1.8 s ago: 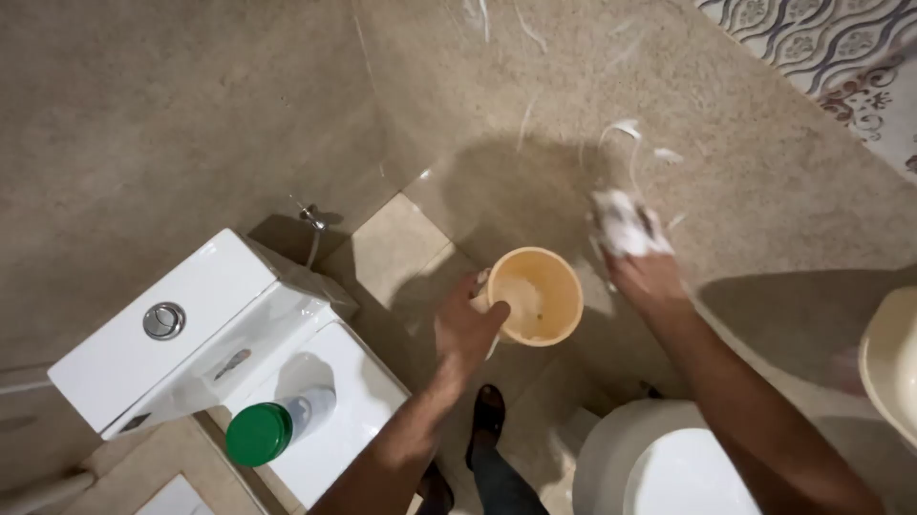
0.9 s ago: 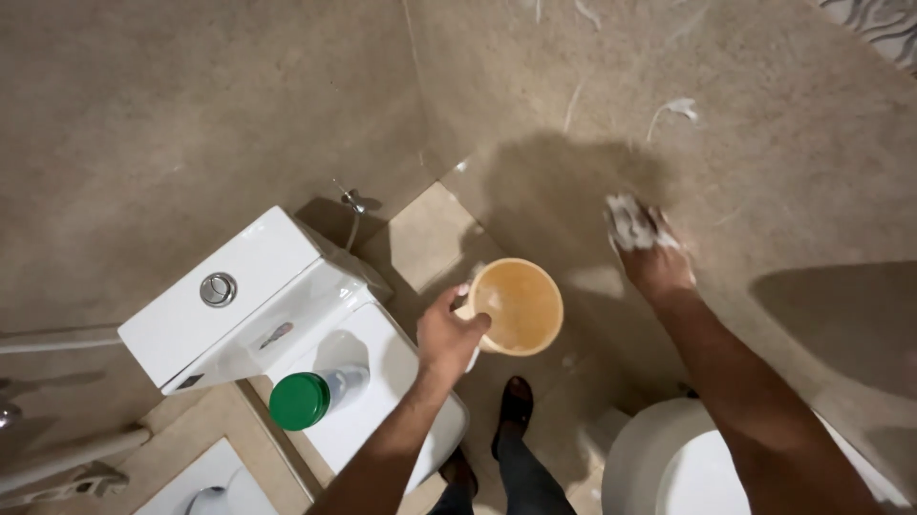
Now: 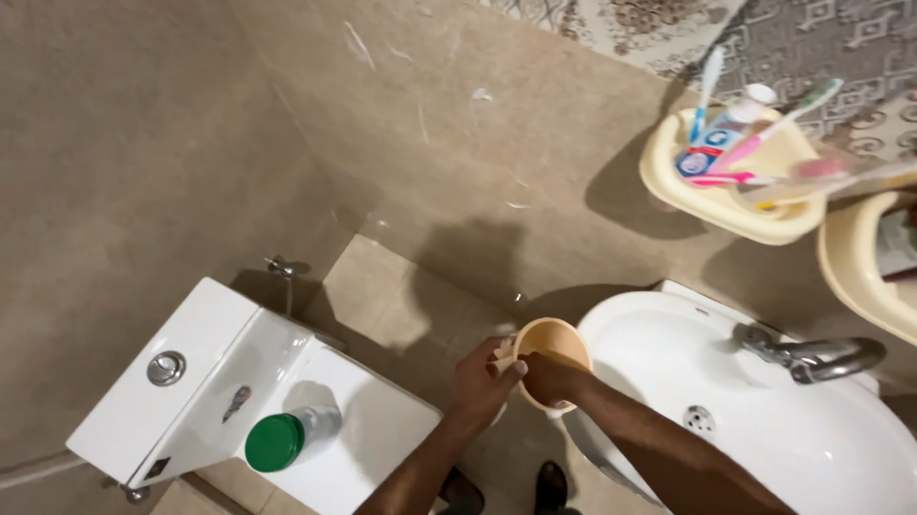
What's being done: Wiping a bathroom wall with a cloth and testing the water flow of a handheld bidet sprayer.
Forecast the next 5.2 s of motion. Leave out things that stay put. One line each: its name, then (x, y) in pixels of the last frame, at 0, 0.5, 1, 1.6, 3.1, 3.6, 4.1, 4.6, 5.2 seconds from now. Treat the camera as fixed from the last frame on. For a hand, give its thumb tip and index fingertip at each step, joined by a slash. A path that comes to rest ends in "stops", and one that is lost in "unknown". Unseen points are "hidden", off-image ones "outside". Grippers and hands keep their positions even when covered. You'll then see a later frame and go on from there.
light orange plastic mug: (552, 355) (568, 345) (571, 369) (584, 356) (753, 409) (727, 392) (718, 372) stops
soapy yellow scrubbing cloth: (542, 366) (675, 358) (643, 290) (621, 314) (786, 417) hidden hidden hidden hidden
left hand: (522, 363)/(515, 338) (536, 363)/(519, 340) (537, 390)/(513, 371) (549, 374)/(527, 357) (701, 403)/(685, 384) (670, 394)/(660, 374) outside outside outside
right hand: (532, 355)/(530, 345) (674, 340)/(669, 348) (640, 297)/(656, 290) (592, 334)/(594, 332) (776, 411)/(796, 399) (755, 383)/(761, 373) (589, 455)/(588, 444) outside outside

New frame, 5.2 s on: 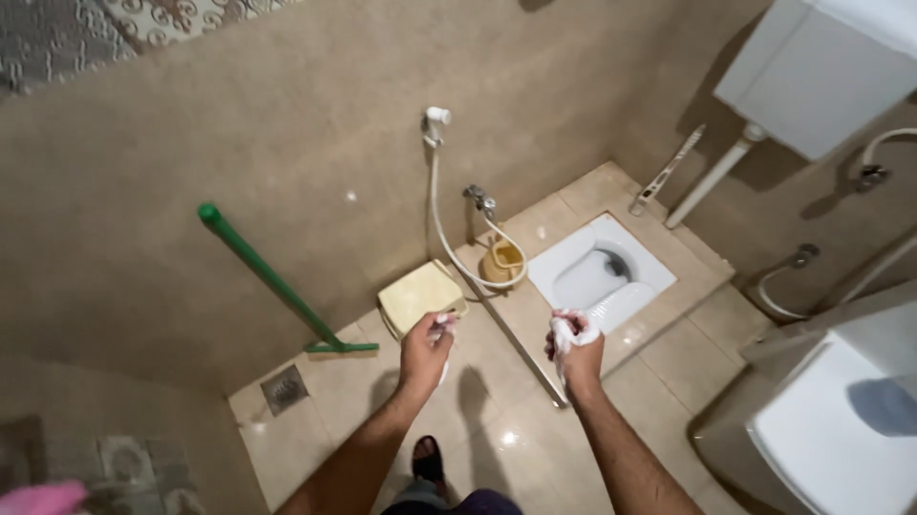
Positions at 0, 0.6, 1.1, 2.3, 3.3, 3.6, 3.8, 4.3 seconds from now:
white handheld bidet sprayer: (436, 124) (436, 124) (425, 135) (508, 162) (550, 390) (589, 429) (585, 429) (560, 444)
left hand: (450, 332)/(451, 321) (419, 177)/(414, 163) (432, 142)/(418, 124) (514, 178)/(512, 160) (548, 412)/(559, 388) (585, 454)/(604, 423) (580, 457)/(610, 425) (550, 460)/(576, 435)
right hand: (554, 320)/(554, 317) (538, 221)/(538, 220) (563, 231)/(564, 231) (576, 220)/(578, 222) (675, 372)/(682, 372) (741, 414)/(748, 410) (769, 410)/(772, 403) (753, 419)/(743, 409)

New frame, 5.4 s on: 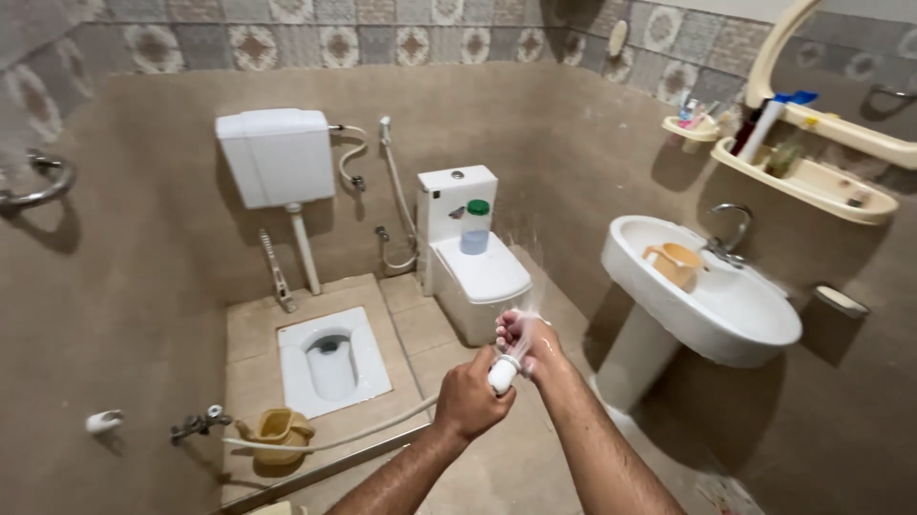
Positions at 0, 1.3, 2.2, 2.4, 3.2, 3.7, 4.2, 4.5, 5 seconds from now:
white handheld bidet sprayer: (502, 375) (509, 295) (509, 310) (507, 312) (498, 318) (490, 311) (514, 335) (514, 332) (504, 315)
left hand: (511, 386)/(498, 363) (520, 308)/(502, 289) (522, 314)/(502, 301) (523, 318)/(502, 305) (508, 324)/(492, 310) (499, 313)/(481, 303) (522, 345)/(509, 330) (519, 343)/(503, 328) (514, 328)/(496, 310)
right hand: (510, 315)/(505, 318) (529, 266)/(523, 262) (545, 310)/(536, 305) (546, 305)/(538, 301) (541, 310)/(530, 304) (537, 305)/(530, 301) (562, 311)/(555, 312) stops

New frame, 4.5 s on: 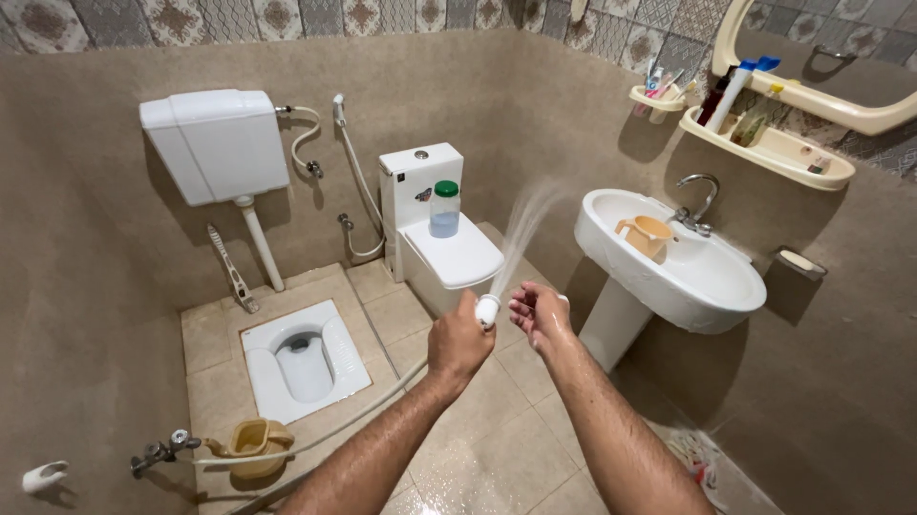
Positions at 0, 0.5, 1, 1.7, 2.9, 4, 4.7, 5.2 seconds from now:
white handheld bidet sprayer: (486, 310) (475, 294) (460, 280) (498, 308) (519, 348) (505, 375) (466, 381) (430, 387)
left hand: (492, 321)/(474, 307) (486, 306)/(466, 289) (468, 293)/(450, 274) (502, 317)/(489, 300) (517, 360)/(512, 340) (500, 388)/(497, 368) (464, 336)/(464, 355) (454, 345)/(441, 361)
right hand: (530, 285)/(523, 286) (534, 280)/(528, 282) (533, 270)/(528, 271) (551, 282)/(544, 283) (571, 302)/(564, 304) (538, 359)/(525, 368) (475, 384)/(454, 385) (436, 402)/(430, 415)

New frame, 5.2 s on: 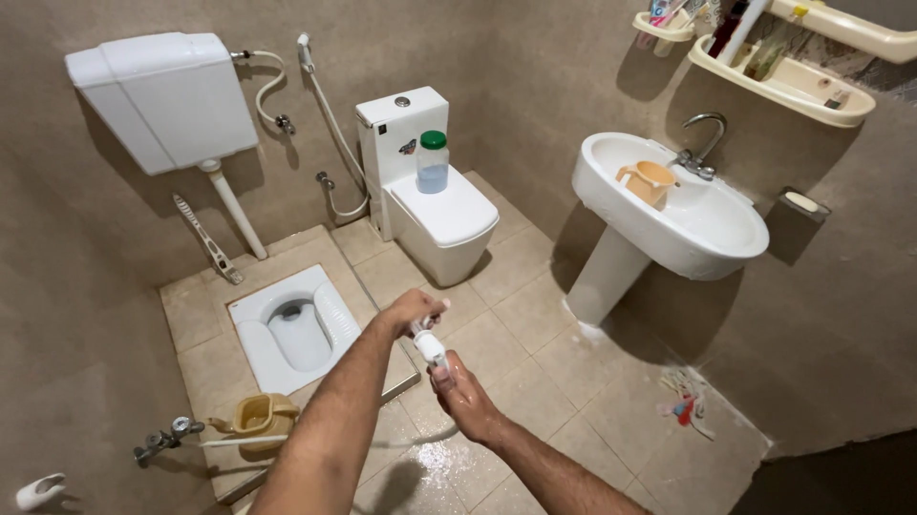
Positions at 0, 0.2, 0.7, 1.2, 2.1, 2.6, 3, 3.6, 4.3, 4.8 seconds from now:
white handheld bidet sprayer: (431, 351) (441, 351) (447, 352) (471, 323) (512, 278) (535, 279) (571, 309) (555, 303) (587, 333) (593, 366)
left hand: (449, 301)/(437, 318) (452, 318)/(437, 332) (436, 323)/(438, 327) (463, 442)/(470, 423) (492, 360)/(490, 360) (487, 346)/(486, 355) (512, 365)/(506, 375) (514, 374)/(512, 385) (522, 386)/(520, 392) (535, 410)/(529, 416)
right hand: (439, 366)/(433, 378) (450, 360)/(436, 373) (444, 369)/(440, 363) (462, 340)/(465, 329) (496, 299)/(497, 299) (515, 286)/(519, 286) (545, 315)/(551, 318) (534, 318)/(539, 316) (559, 338)/(562, 341) (557, 371)/(568, 377)

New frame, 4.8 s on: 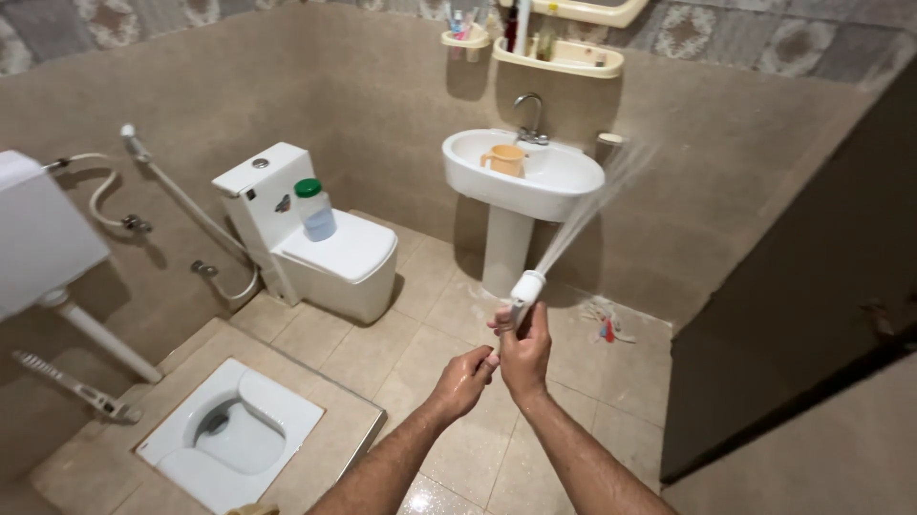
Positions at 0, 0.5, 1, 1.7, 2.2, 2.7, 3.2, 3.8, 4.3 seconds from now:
white handheld bidet sprayer: (524, 295) (532, 297) (520, 288) (525, 284) (503, 242) (474, 222) (465, 220) (477, 232) (492, 241)
left hand: (499, 357)/(497, 367) (506, 367)/(511, 372) (502, 371)/(514, 368) (499, 359)/(504, 364) (471, 313)/(474, 324) (452, 281)/(457, 282) (442, 276)/(445, 290) (449, 285)/(455, 292) (468, 300)/(476, 304)
right hand: (502, 310)/(511, 313) (505, 308)/(520, 313) (495, 305)/(516, 312) (495, 296)/(513, 308) (470, 249)/(492, 251) (439, 229)/(468, 240) (434, 225)/(455, 235) (445, 236)/(462, 244) (460, 253)/(482, 260)

